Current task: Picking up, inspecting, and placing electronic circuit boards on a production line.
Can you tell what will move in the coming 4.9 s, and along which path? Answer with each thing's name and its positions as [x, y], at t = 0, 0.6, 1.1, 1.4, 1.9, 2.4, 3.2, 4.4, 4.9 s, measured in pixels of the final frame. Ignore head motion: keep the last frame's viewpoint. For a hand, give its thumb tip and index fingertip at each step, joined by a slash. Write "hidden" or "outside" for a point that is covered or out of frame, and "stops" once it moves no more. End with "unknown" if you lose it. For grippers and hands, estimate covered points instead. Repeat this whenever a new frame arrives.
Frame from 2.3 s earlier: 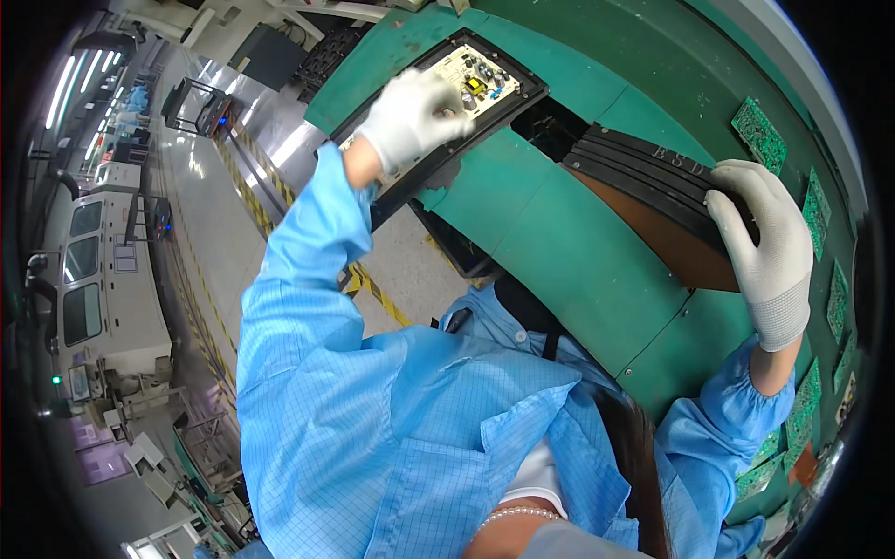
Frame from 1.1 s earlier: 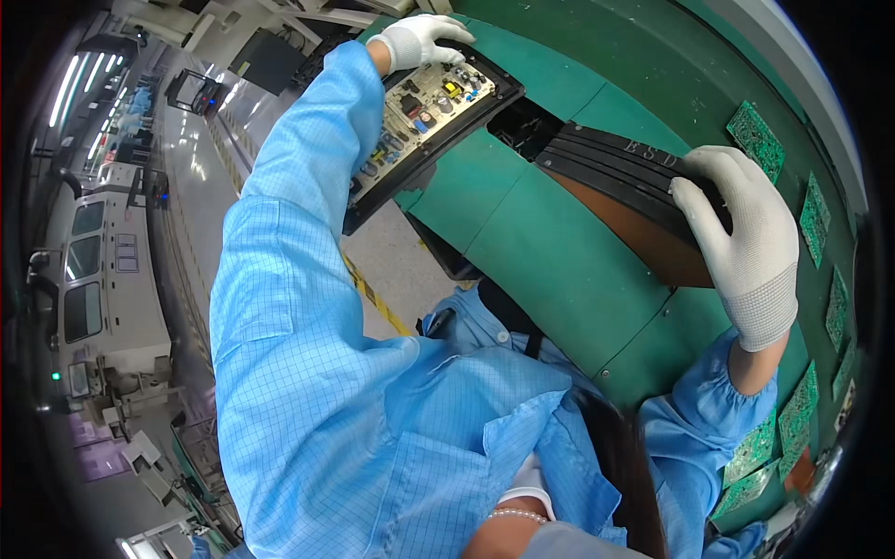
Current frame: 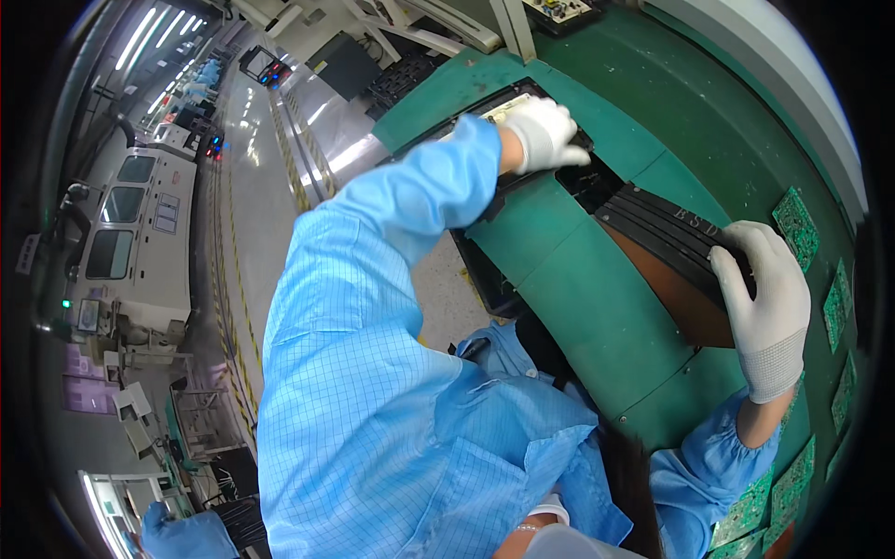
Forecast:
black PCB carrier tray: [482, 151] [484, 145] [485, 146] [476, 132] [474, 151] [476, 147] [486, 135] stops
green and cream circuit board: [489, 126] [478, 141] [476, 139] [467, 126] [471, 147] [479, 143] [479, 129] [478, 133] [451, 99]
left hand: [572, 152]/[559, 127] [547, 169]/[546, 126] [559, 163]/[567, 135] [555, 132]/[557, 108] [413, 133]/[403, 120] [409, 185]/[403, 173] [471, 160]/[455, 150] [459, 173]/[454, 161] [419, 119]/[423, 121]
right hand: [726, 257]/[737, 244] [722, 252]/[734, 246] [719, 251]/[733, 242] [721, 253]/[733, 244] [728, 250]/[736, 239] [727, 256]/[745, 240] [717, 234]/[745, 220] stops

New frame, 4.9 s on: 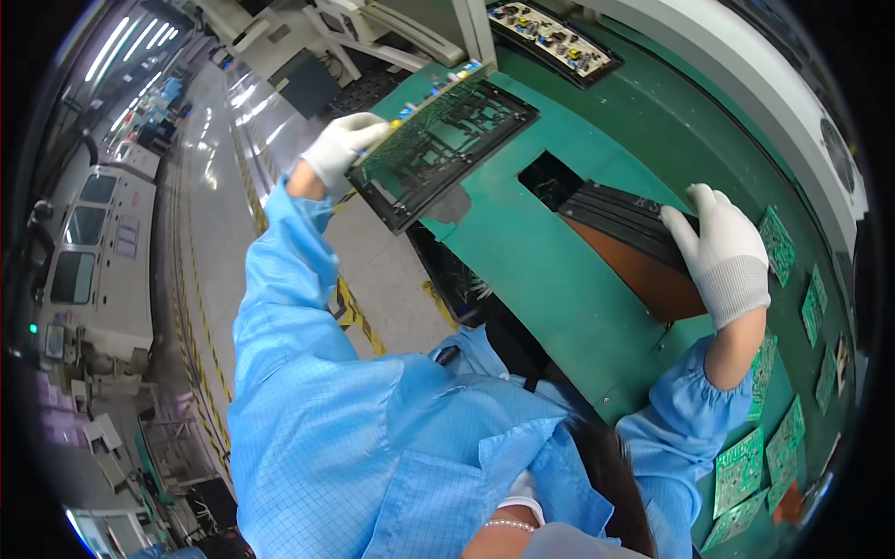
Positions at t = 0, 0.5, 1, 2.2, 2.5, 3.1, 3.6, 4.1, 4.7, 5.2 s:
green and cream circuit board: [417, 109] [445, 133] [597, 200] [656, 169] [654, 199] [539, 117] [659, 171] [651, 184] [597, 288] [637, 103]
left hand: [387, 128]/[390, 131] [385, 145]/[397, 151] [519, 202]/[530, 179] [622, 175]/[642, 159] [603, 205]/[628, 175] [521, 117]/[529, 83] [529, 239]/[538, 226] [525, 240]/[529, 221] [536, 273]/[538, 192] [616, 106]/[607, 91]
right hand: [673, 213]/[697, 200] [670, 195]/[694, 147] [694, 212]/[718, 207] unknown

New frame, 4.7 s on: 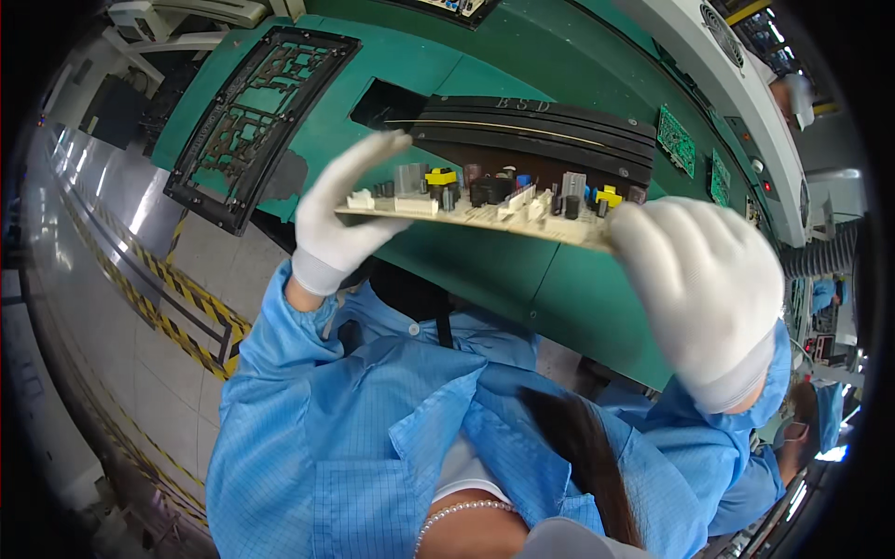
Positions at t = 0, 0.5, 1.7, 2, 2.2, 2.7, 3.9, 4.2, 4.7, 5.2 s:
green and cream circuit board: [482, 207] outside [487, 33] [548, 42] [573, 63] [572, 60] [630, 73] stops
green and cream circuit board: hidden [652, 36] [692, 135] stops
black PCB carrier tray: [454, 8] [454, 8] [454, 8] [454, 8] [454, 8] [454, 8] outside outside outside [394, 16]
green and cream circuit board panel: [454, 4] [454, 4] [454, 4] [454, 4] [454, 4] [454, 4] outside outside outside [387, 3]
left hand: [408, 215]/[383, 124] [460, 6]/outside [460, 34]/[467, 27] [422, 29]/[445, 46] [436, 28]/[460, 51] [439, 29]/[462, 54] outside/[455, 18] outside/[457, 15] [441, 2]/[442, 11] [324, 15]/[322, 23]
right hand: [639, 259]/[636, 221] [668, 41]/[680, 27] [526, 40]/[513, 44] [576, 49]/[571, 55] [595, 64]/[594, 69] [592, 66]/[605, 62] [539, 114]/[575, 109] [535, 114]/[570, 107] [536, 108]/[568, 101] [536, 100]/[566, 88]

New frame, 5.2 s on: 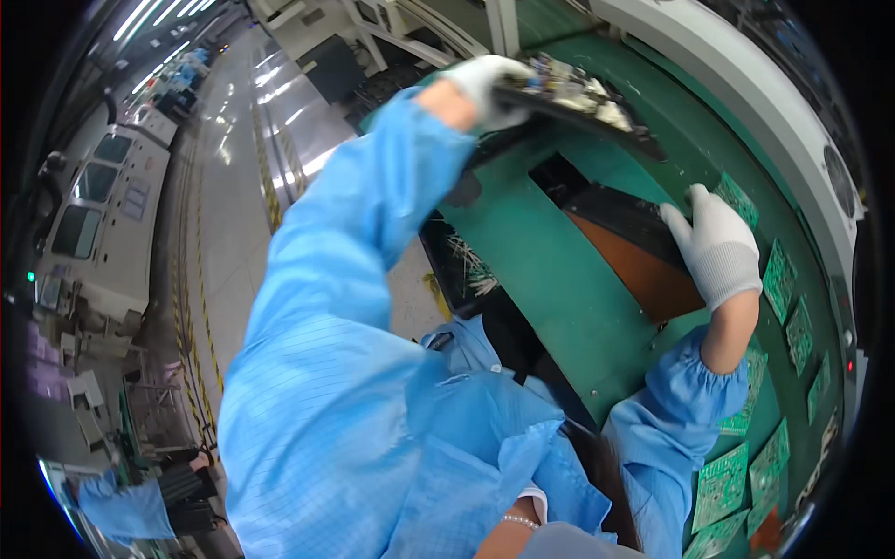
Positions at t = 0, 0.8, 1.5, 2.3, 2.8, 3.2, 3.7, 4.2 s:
black PCB carrier tray: [580, 105] [441, 141] [448, 136] [456, 138] stops
green and cream circuit board panel: [578, 92] [436, 134] [446, 131] stops
left hand: [533, 83]/[530, 89] [383, 126]/[380, 124] [403, 123]/[399, 116] [407, 117]/[406, 113] [404, 117]/[403, 112] [399, 172]/[397, 162] [397, 186]/[391, 164] [378, 160]/[372, 152]

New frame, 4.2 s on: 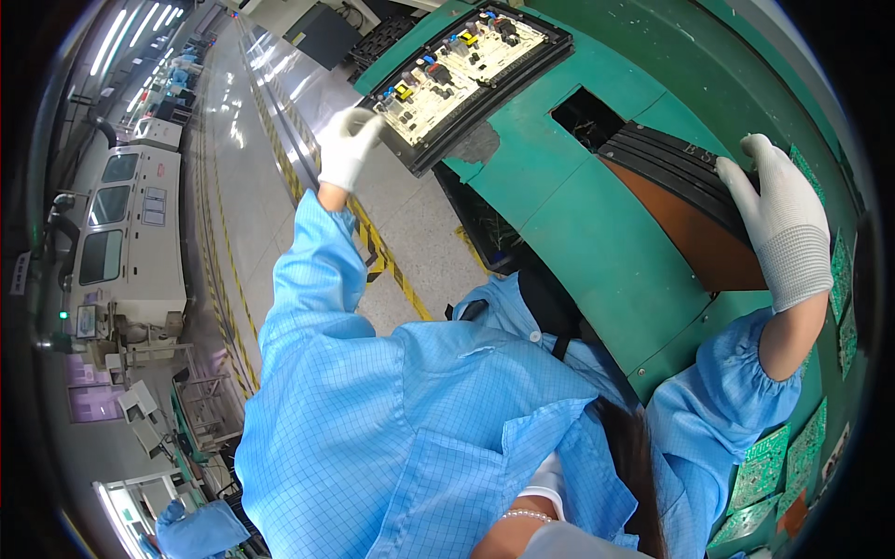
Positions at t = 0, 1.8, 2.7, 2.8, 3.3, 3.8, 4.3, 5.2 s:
green and cream circuit board panel: [457, 78] [486, 67] [492, 50] stops
left hand: [379, 122]/[372, 115] [476, 108]/[466, 70] [480, 9]/[463, 8] [486, 10]/[468, 9] [478, 6]/[473, 4] [550, 55]/[531, 36] [518, 7]/[509, 0] [529, 21]/[515, 11]

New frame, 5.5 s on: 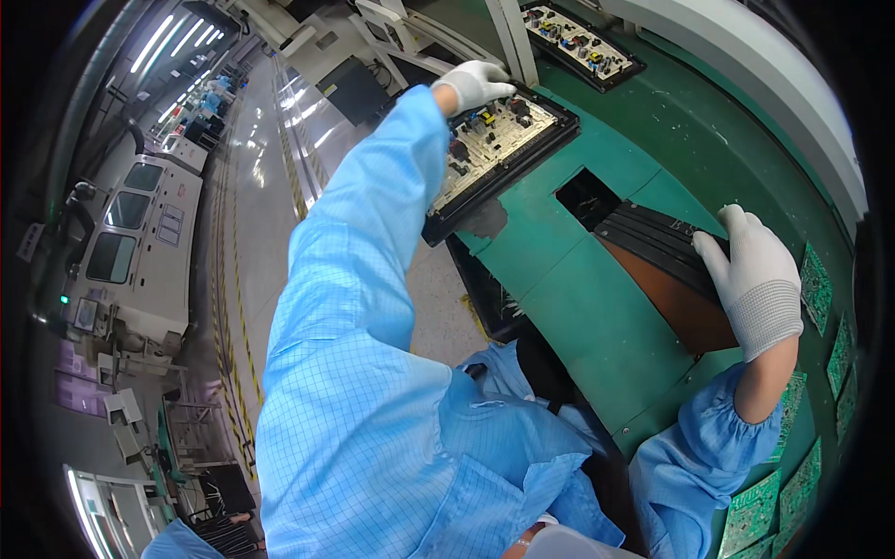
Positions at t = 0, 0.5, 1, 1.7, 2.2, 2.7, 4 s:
green and cream circuit board panel: [481, 147] [481, 147] [485, 146] [470, 149] [464, 151] [369, 122] [710, 188]
left hand: [511, 90]/[503, 80] [451, 127]/[449, 122] [483, 131]/[466, 116] [491, 130]/[478, 121] [490, 126]/[481, 118] [468, 64]/[468, 52] [555, 262]/[565, 255]
right hand: [706, 236]/[731, 225] [706, 236]/[730, 222] [704, 236]/[731, 225] [708, 230]/[734, 223] [711, 229]/[735, 222] [720, 205]/[737, 167] [772, 179]/[786, 159]

